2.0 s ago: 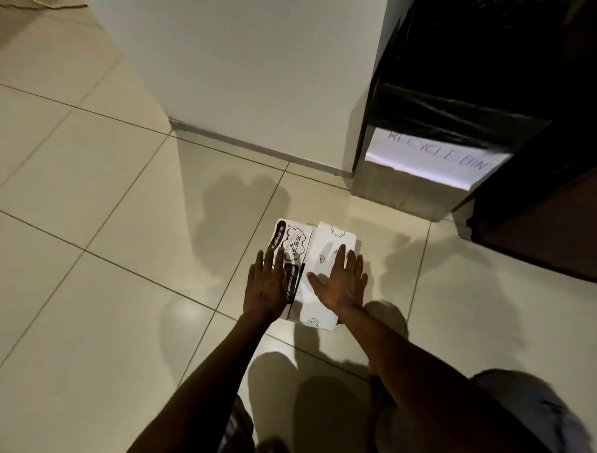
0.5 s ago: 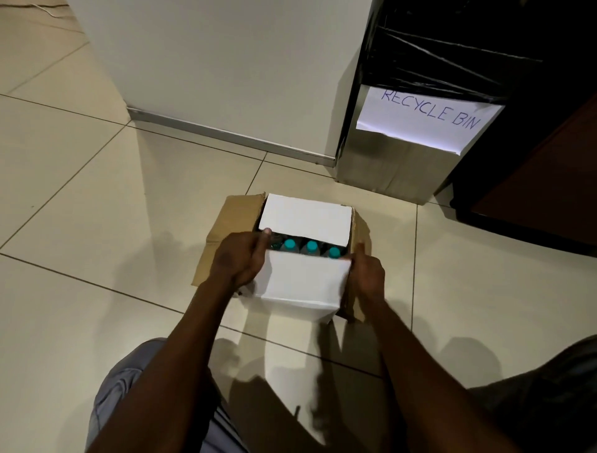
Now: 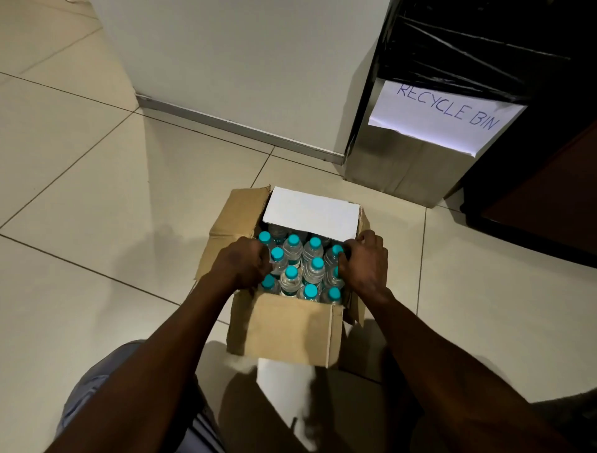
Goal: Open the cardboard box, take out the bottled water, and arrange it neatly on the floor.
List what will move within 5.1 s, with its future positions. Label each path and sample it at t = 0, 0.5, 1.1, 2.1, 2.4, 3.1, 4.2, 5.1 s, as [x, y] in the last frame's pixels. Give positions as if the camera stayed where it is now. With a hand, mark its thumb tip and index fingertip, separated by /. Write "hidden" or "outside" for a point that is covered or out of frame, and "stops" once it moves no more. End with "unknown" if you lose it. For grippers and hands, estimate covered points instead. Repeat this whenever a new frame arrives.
cardboard box: [294, 276] [292, 264] [295, 267] [297, 260] stops
teal-capped water bottle: [312, 251] [312, 251] [312, 251] [338, 205] [378, 165] [371, 193] stops
teal-capped water bottle: [334, 257] [334, 257] [334, 257] [359, 204] [398, 177] [389, 193] stops
teal-capped water bottle: hidden [323, 216] [323, 216] [323, 216] [323, 216] hidden [328, 220] [324, 230]
left hand: [269, 267]/[263, 263] [286, 243]/[285, 220] [308, 233]/[311, 212] [333, 197]/[335, 184] [372, 155]/[374, 141] [375, 189]/[372, 175] [335, 212]/[334, 202] [320, 227]/[332, 213]
right hand: [342, 253]/[347, 245] [356, 204]/[357, 199] [346, 208]/[351, 195] [356, 189]/[358, 181] [394, 165]/[390, 156] [391, 191]/[389, 179] [347, 221]/[344, 210] [343, 228]/[341, 211]

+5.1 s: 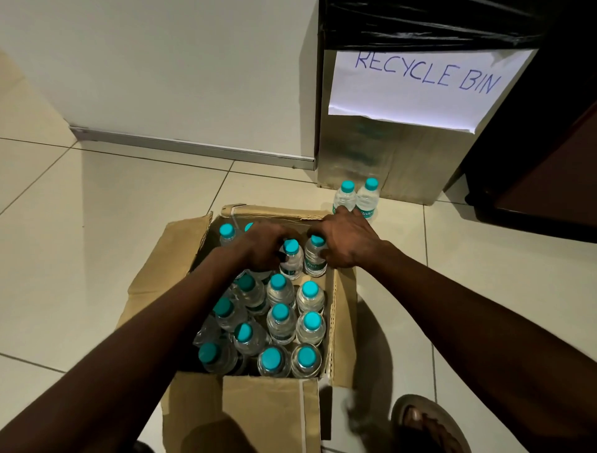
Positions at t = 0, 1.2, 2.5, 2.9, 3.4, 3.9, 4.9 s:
teal-capped water bottle: [291, 260] [362, 192] [350, 223] stops
teal-capped water bottle: [315, 256] [390, 194] [369, 224] stops
teal-capped water bottle: [281, 291] [281, 291] [281, 291] [281, 291] [282, 291] [282, 285] [341, 210]
teal-capped water bottle: [311, 299] [311, 299] [311, 299] [311, 299] [309, 298] [308, 289] [375, 198]
left hand: [284, 257]/[299, 235] [378, 175]/[367, 161] [354, 222]/[346, 199] [341, 206]/[336, 195] [283, 291]/[288, 269] [281, 288]/[290, 264] [346, 184]/[347, 169]
right hand: [315, 253]/[310, 231] [397, 181]/[393, 161] [379, 219]/[373, 190] [352, 207]/[359, 182] [311, 302]/[298, 279] [309, 286]/[298, 271] [357, 165]/[373, 161]

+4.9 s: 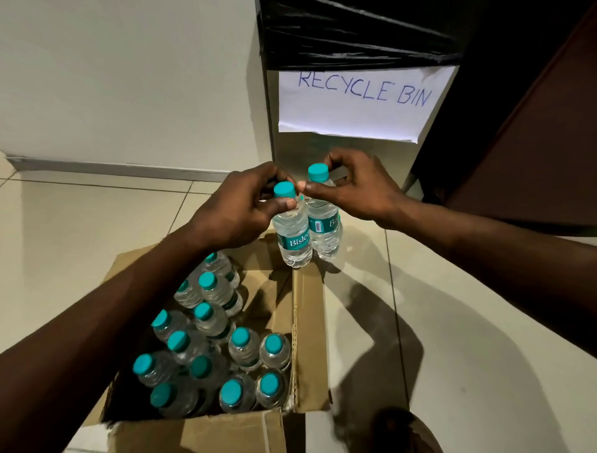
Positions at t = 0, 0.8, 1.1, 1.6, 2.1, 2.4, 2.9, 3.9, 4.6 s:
teal-capped water bottle: [293, 227] [338, 159] [329, 158] [317, 181] [315, 195] [312, 192] stops
teal-capped water bottle: [324, 213] [362, 162] [353, 164] [337, 183] [335, 193] [334, 192] [335, 187] stops
teal-capped water bottle: [244, 347] [244, 347] [244, 347] [244, 347] [244, 347] [244, 347] [244, 347] [240, 335] [335, 195]
teal-capped water bottle: [275, 352] [275, 352] [275, 352] [275, 352] [275, 352] [275, 352] [275, 352] [271, 330] [366, 198]
left hand: [293, 202]/[292, 187] [351, 137]/[349, 122] [337, 140]/[336, 126] [324, 167]/[324, 154] [319, 186]/[319, 175] [315, 185]/[314, 164] [232, 271]/[237, 257] [233, 330]/[244, 303] [350, 171]/[341, 152]
right hand: [302, 182]/[318, 177] [359, 127]/[378, 128] [350, 136]/[368, 135] [331, 163]/[345, 159] [328, 177]/[341, 177] [333, 166]/[339, 175] [251, 265]/[248, 265] [264, 315]/[257, 298] [368, 178]/[363, 155]

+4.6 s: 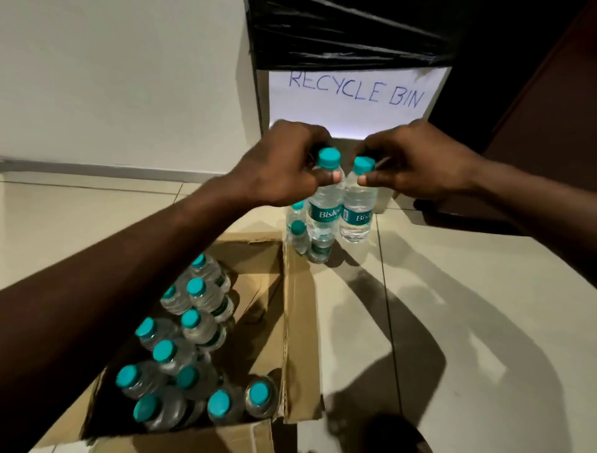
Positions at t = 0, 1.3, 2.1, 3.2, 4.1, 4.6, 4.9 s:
teal-capped water bottle: [326, 198] [343, 223] [341, 216] stops
teal-capped water bottle: [202, 330] hidden hidden [200, 317] [313, 248] [307, 280] [307, 277]
teal-capped water bottle: [210, 299] hidden hidden [220, 292] [346, 223] [345, 257] [329, 266]
left hand: [341, 174]/[332, 155] [344, 212]/[348, 196] [222, 295]/[232, 276] [202, 306]/[199, 279] [309, 230]/[308, 215] [298, 270]/[319, 256] [298, 272]/[315, 257]
right hand: [359, 181]/[355, 157] [358, 203]/[350, 184] [267, 300]/[251, 286] [218, 280]/[211, 265] [342, 190]/[337, 188] [342, 247]/[336, 231] [329, 258]/[322, 245]

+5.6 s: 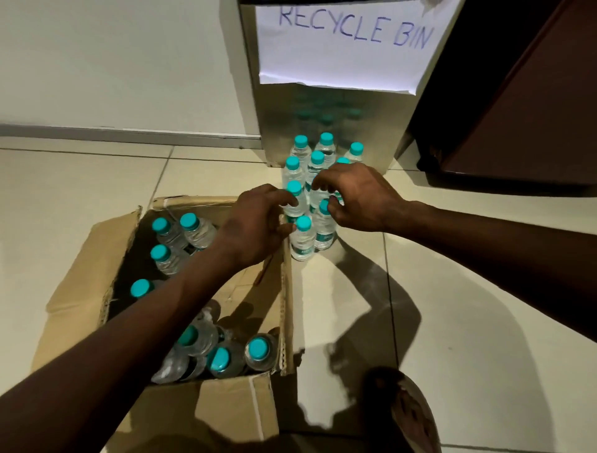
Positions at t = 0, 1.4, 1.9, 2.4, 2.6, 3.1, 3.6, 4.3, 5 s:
teal-capped water bottle: [227, 361] [228, 347] [214, 280] [302, 236] [323, 252] [305, 276] [305, 274] stops
teal-capped water bottle: [261, 353] [263, 343] [259, 275] [332, 215] [352, 223] [335, 266] [327, 263] [328, 260] [329, 258]
left hand: [294, 230]/[296, 203] [227, 349]/[239, 322] [211, 250]/[225, 234] [280, 204]/[291, 194] [322, 242]/[331, 223] [293, 272]/[314, 249] [298, 270]/[312, 246] [195, 304]/[206, 277] [184, 312]/[191, 294]
right hand: [324, 204]/[314, 183] [253, 346]/[249, 320] [247, 234]/[249, 225] [326, 187]/[314, 174] [348, 196]/[339, 179] [339, 258]/[325, 243] [330, 255]/[314, 246] [263, 283]/[253, 275] [189, 353]/[182, 321]

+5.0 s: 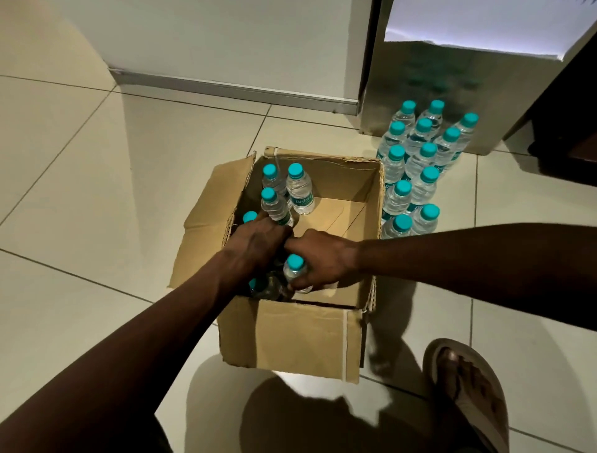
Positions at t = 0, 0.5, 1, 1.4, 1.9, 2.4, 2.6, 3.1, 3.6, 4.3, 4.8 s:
teal-capped water bottle: [271, 257] [301, 207] [393, 144] [498, 102] [466, 158] [451, 184] [454, 181] [450, 174] stops
teal-capped water bottle: [298, 274] [340, 196] [433, 136] [530, 101] [491, 157] [470, 170] [474, 167] [469, 165] stops
teal-capped water bottle: [272, 179] [272, 179] [272, 179] [272, 179] [272, 179] [272, 179] [272, 179] [273, 181] [274, 183] [292, 204] [364, 153]
teal-capped water bottle: [299, 189] [299, 189] [299, 189] [299, 189] [299, 189] [299, 189] [299, 189] [299, 189] [298, 188] [319, 197] [410, 137]
left hand: [284, 248]/[289, 235] [304, 198]/[304, 182] [392, 125]/[397, 100] [510, 95]/[513, 59] [474, 160]/[471, 129] [456, 181]/[454, 153] [458, 177]/[461, 149] [322, 197]/[322, 166] [278, 208]/[281, 167] [299, 190]/[292, 171] [365, 130]/[374, 113]
right hand: [288, 282]/[282, 256] [334, 165]/[331, 160] [423, 97]/[417, 91] [527, 64]/[532, 52] [482, 139]/[490, 126] [462, 163]/[467, 148] [467, 151]/[477, 134] [375, 157]/[374, 144] [295, 199]/[281, 159] [322, 179]/[315, 165] [421, 113]/[408, 90]

